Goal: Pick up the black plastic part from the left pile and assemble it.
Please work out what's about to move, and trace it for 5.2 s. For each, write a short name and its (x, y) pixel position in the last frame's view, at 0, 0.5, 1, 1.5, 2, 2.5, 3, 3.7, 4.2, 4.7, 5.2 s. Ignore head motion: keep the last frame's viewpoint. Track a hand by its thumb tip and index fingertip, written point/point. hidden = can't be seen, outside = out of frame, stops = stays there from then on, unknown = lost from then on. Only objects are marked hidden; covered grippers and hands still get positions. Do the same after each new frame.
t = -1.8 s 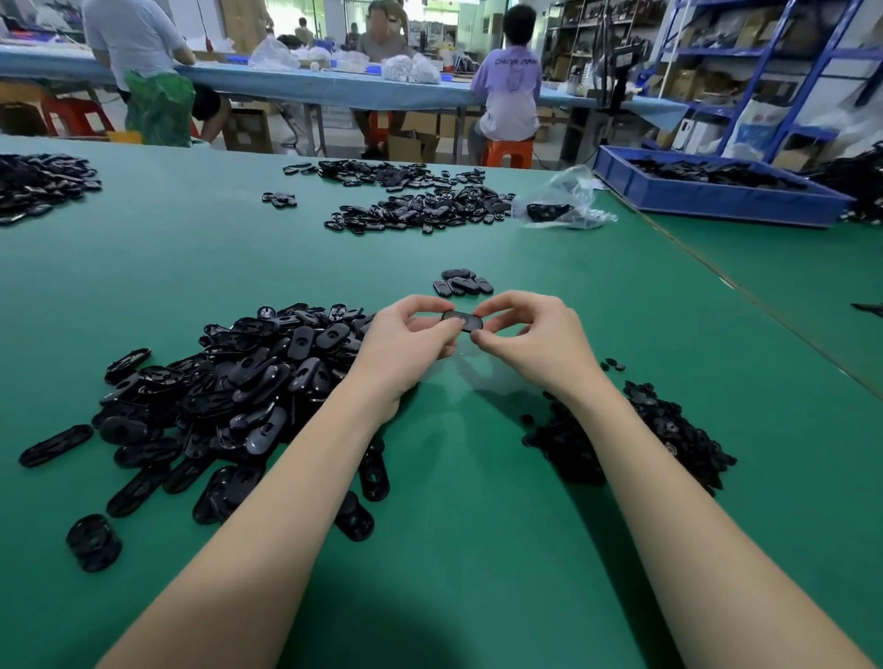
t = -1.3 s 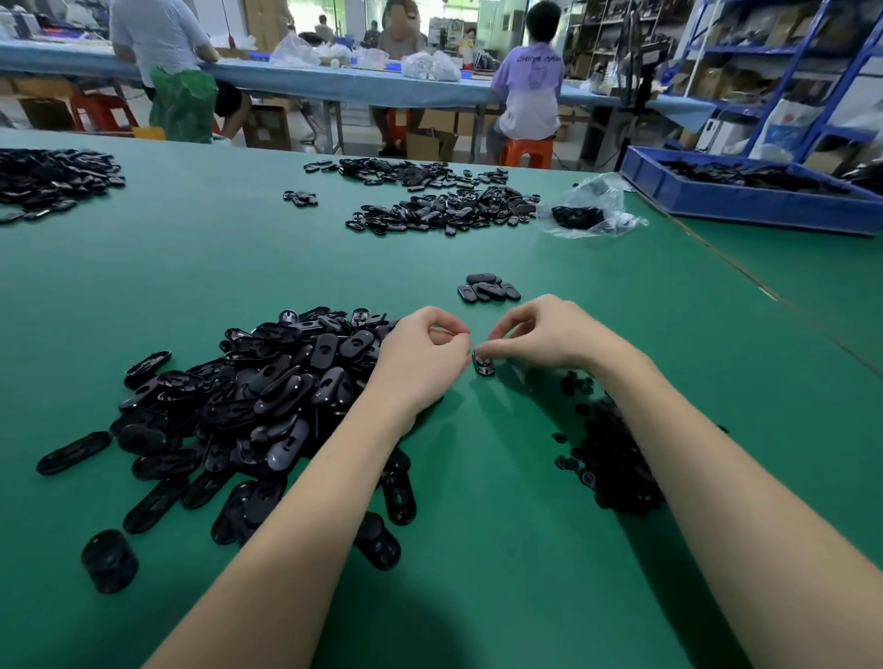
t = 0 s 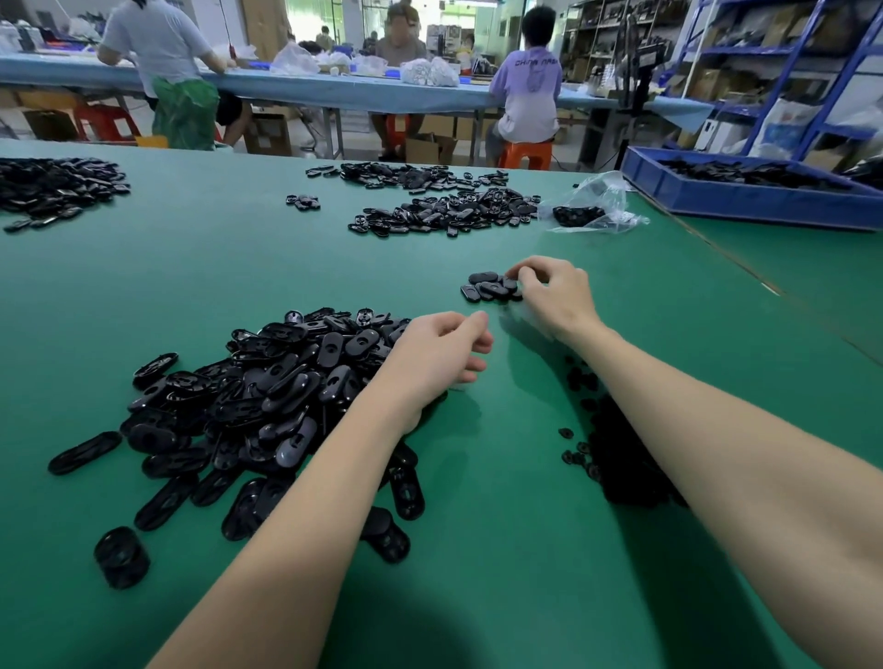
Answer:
black oval plastic part: hidden (433, 385) (435, 383) (493, 347) (501, 349) (497, 348) (493, 335) (507, 332) (504, 334) (510, 344) (516, 336)
left hand: (481, 312)/(491, 341) (461, 300)/(475, 325) (447, 306)/(465, 322) (467, 316)/(474, 321) (491, 342)/(498, 332) (487, 357)/(496, 332) (494, 347)/(489, 322) (496, 338)/(490, 320) (503, 348)/(502, 327) (499, 353)/(503, 337) (515, 348)/(510, 332)
right hand: (525, 274)/(505, 280) (460, 387)/(459, 381) (430, 395)/(437, 366) (491, 364)/(492, 318) (557, 410)/(562, 404) (558, 423)/(559, 414) (520, 340)/(524, 338) (529, 329)/(525, 327) (516, 333)/(521, 331) (507, 339)/(522, 323) (525, 337)/(531, 341)

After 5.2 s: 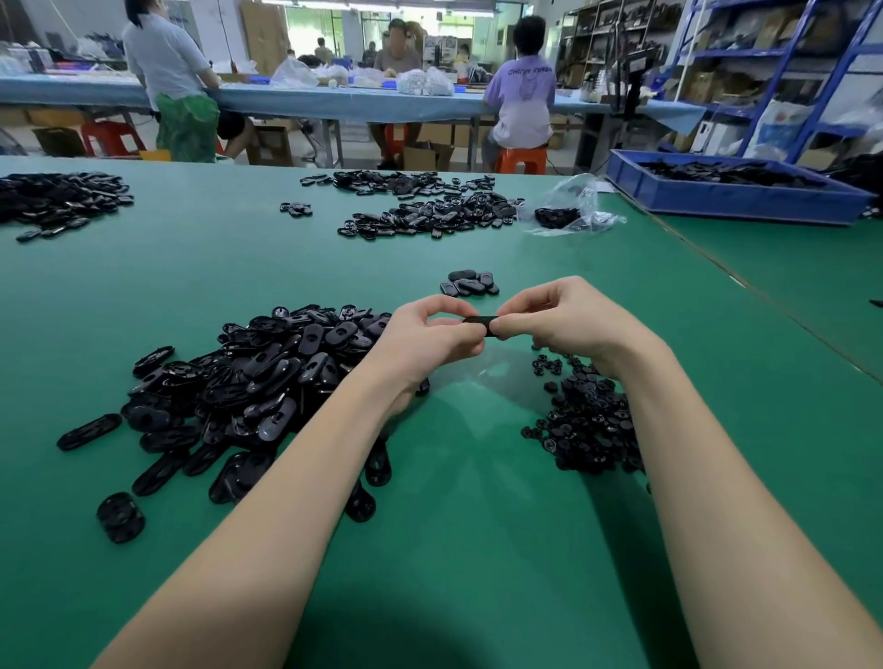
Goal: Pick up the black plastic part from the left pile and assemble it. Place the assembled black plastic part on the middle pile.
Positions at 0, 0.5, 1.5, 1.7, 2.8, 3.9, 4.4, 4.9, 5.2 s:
black oval plastic part: (480, 324) (472, 326) (466, 328) (458, 322) (457, 282) hidden hidden hidden hidden
black oval plastic part: hidden hidden hidden hidden hidden (457, 364) (481, 363) stops
left hand: (480, 336)/(475, 321) (474, 339)/(467, 325) (466, 337)/(461, 326) (454, 327)/(449, 317) (446, 322)/(441, 319) (451, 346)/(453, 343) (476, 381)/(482, 360) (468, 378)/(477, 368) (468, 379)/(476, 371)
right hand: (488, 325)/(494, 329) (480, 332)/(495, 335) (474, 333)/(491, 334) (469, 332)/(469, 311) (456, 286)/(466, 281) (469, 345)/(459, 355) (497, 345)/(488, 354) (594, 338)/(584, 336) (627, 342)/(624, 333)

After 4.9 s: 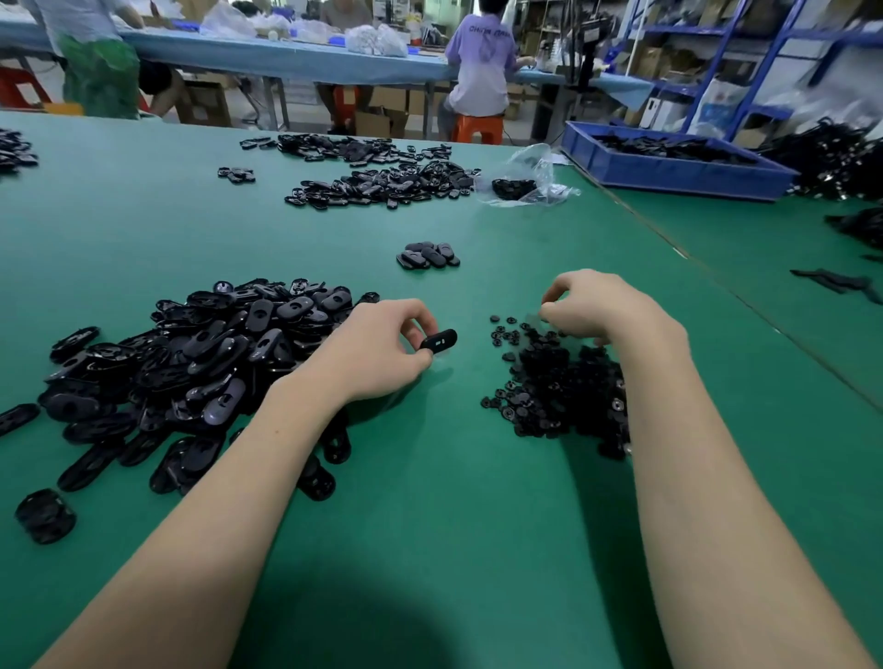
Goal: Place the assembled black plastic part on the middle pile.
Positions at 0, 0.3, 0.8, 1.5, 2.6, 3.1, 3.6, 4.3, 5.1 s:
black oval plastic part: (439, 341) (439, 343) (440, 345) (436, 344) (410, 299) (417, 297) (417, 292) (415, 299) (412, 300)
small black round insert: hidden hidden hidden hidden (471, 338) (424, 298) (424, 297) hidden hidden
left hand: (427, 351)/(435, 341) (426, 352)/(435, 344) (426, 356)/(437, 346) (425, 353)/(434, 345) (400, 319)/(400, 305) (413, 305)/(412, 282) (419, 301)/(407, 283) (415, 302)/(405, 285) (414, 311)/(404, 297)
right hand: (549, 309)/(540, 306) (580, 311)/(578, 303) (530, 347)/(533, 347) (487, 341)/(480, 337) (474, 336)/(474, 336) (426, 307)/(426, 299) (426, 303)/(428, 297) (416, 290)/(428, 299) (421, 308)/(435, 308)

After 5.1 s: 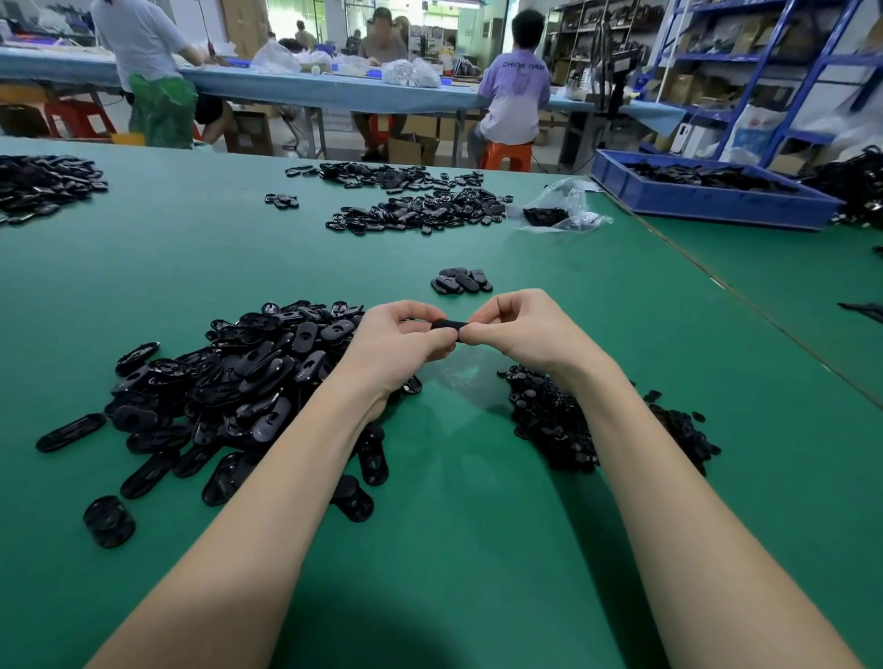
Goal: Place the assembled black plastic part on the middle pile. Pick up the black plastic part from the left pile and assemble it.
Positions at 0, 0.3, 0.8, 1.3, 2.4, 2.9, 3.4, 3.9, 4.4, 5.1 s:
black oval plastic part: (450, 326) (447, 330) (449, 320) (465, 281) hidden hidden hidden hidden hidden hidden
black oval plastic part: hidden hidden hidden hidden (428, 361) (457, 348) (456, 350) (454, 349) (450, 342) (453, 326)
left hand: (451, 337)/(443, 323) (450, 339)/(441, 327) (436, 320)/(430, 312) (430, 323)/(429, 323) (431, 313)/(432, 321) (450, 354)/(459, 347) (449, 355)/(457, 349) (446, 353)/(454, 348) (429, 345)/(449, 335) (439, 334)/(446, 323)
right hand: (459, 334)/(473, 335) (454, 336)/(470, 337) (457, 330)/(459, 315) (466, 275)/(471, 269) (442, 359)/(434, 362) (507, 361)/(509, 361) (507, 368)/(505, 369) (497, 380)/(494, 374) (480, 335)/(474, 332) (469, 335)/(469, 329)

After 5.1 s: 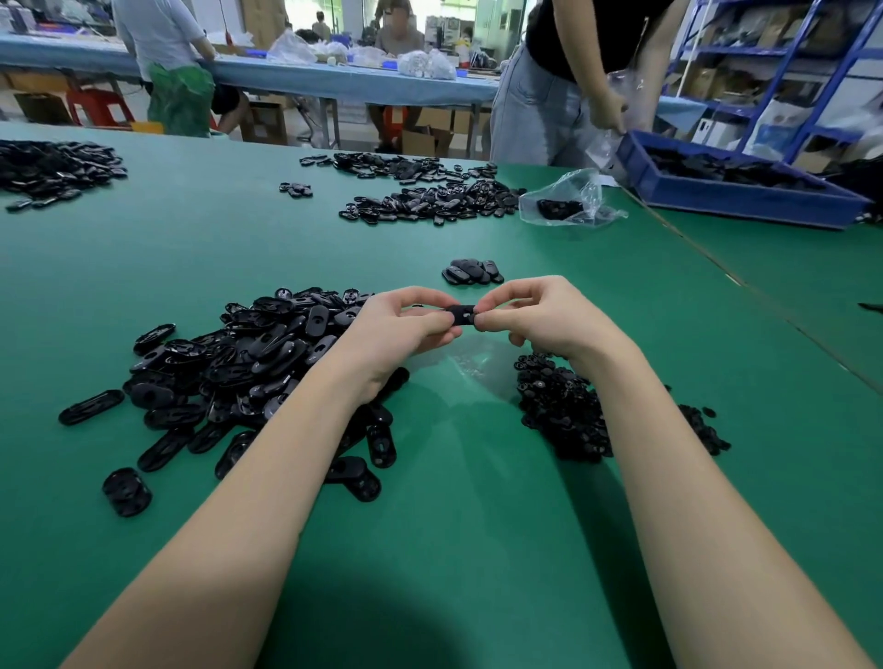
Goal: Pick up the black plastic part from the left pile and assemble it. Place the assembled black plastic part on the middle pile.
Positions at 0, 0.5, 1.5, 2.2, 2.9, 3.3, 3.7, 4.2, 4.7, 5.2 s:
black oval plastic part: (462, 314) (465, 320) (458, 314) (453, 313) (449, 312) (476, 295) (474, 274) hidden hidden hidden
left hand: (448, 322)/(455, 311) (455, 314)/(463, 309) (456, 327)/(454, 314) (454, 324)/(447, 313) (447, 317)/(435, 301) (454, 310)/(446, 303) (473, 348)/(475, 344) (471, 340)/(472, 342) (438, 290)/(432, 339) (406, 279)/(418, 290)
right hand: (478, 324)/(479, 318) (465, 318)/(477, 306) (459, 317)/(473, 319) (462, 317)/(472, 321) (460, 318)/(462, 305) (480, 295)/(489, 300) (472, 269)/(482, 268) (474, 294)/(470, 296) (414, 385)/(414, 385) (396, 382)/(396, 365)

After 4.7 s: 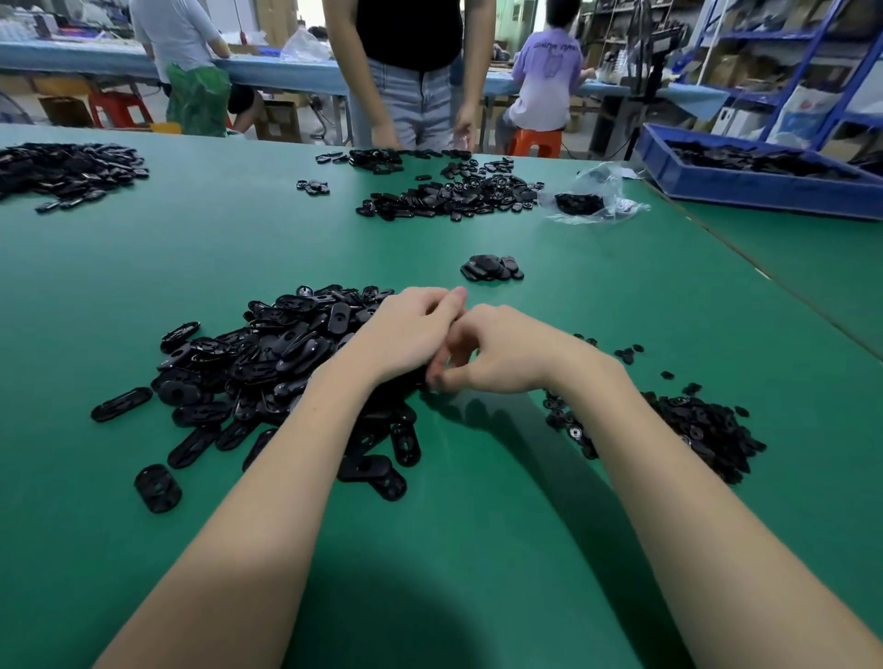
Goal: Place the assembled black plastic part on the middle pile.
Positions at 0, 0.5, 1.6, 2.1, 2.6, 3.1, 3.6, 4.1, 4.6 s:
black oval plastic part: hidden (417, 372) (485, 325) (484, 321) (482, 326) (485, 332) (498, 324) stops
small black round insert: hidden hidden hidden hidden hidden (538, 338) (508, 311) hidden hidden
left hand: (462, 287)/(456, 337) (430, 276)/(442, 286) (486, 332)/(491, 324) (476, 339)/(483, 321) (478, 339)/(477, 316) (480, 342)/(480, 323) (493, 338)/(491, 321) (485, 336)/(490, 320) (479, 337)/(485, 322)
right hand: (438, 383)/(437, 383) (418, 380)/(418, 363) (498, 324)/(496, 321) (546, 345)/(545, 344) (541, 358)/(542, 354) (542, 332)/(531, 335) (516, 310)/(509, 311) (501, 316)/(504, 313) (501, 324)/(511, 319)

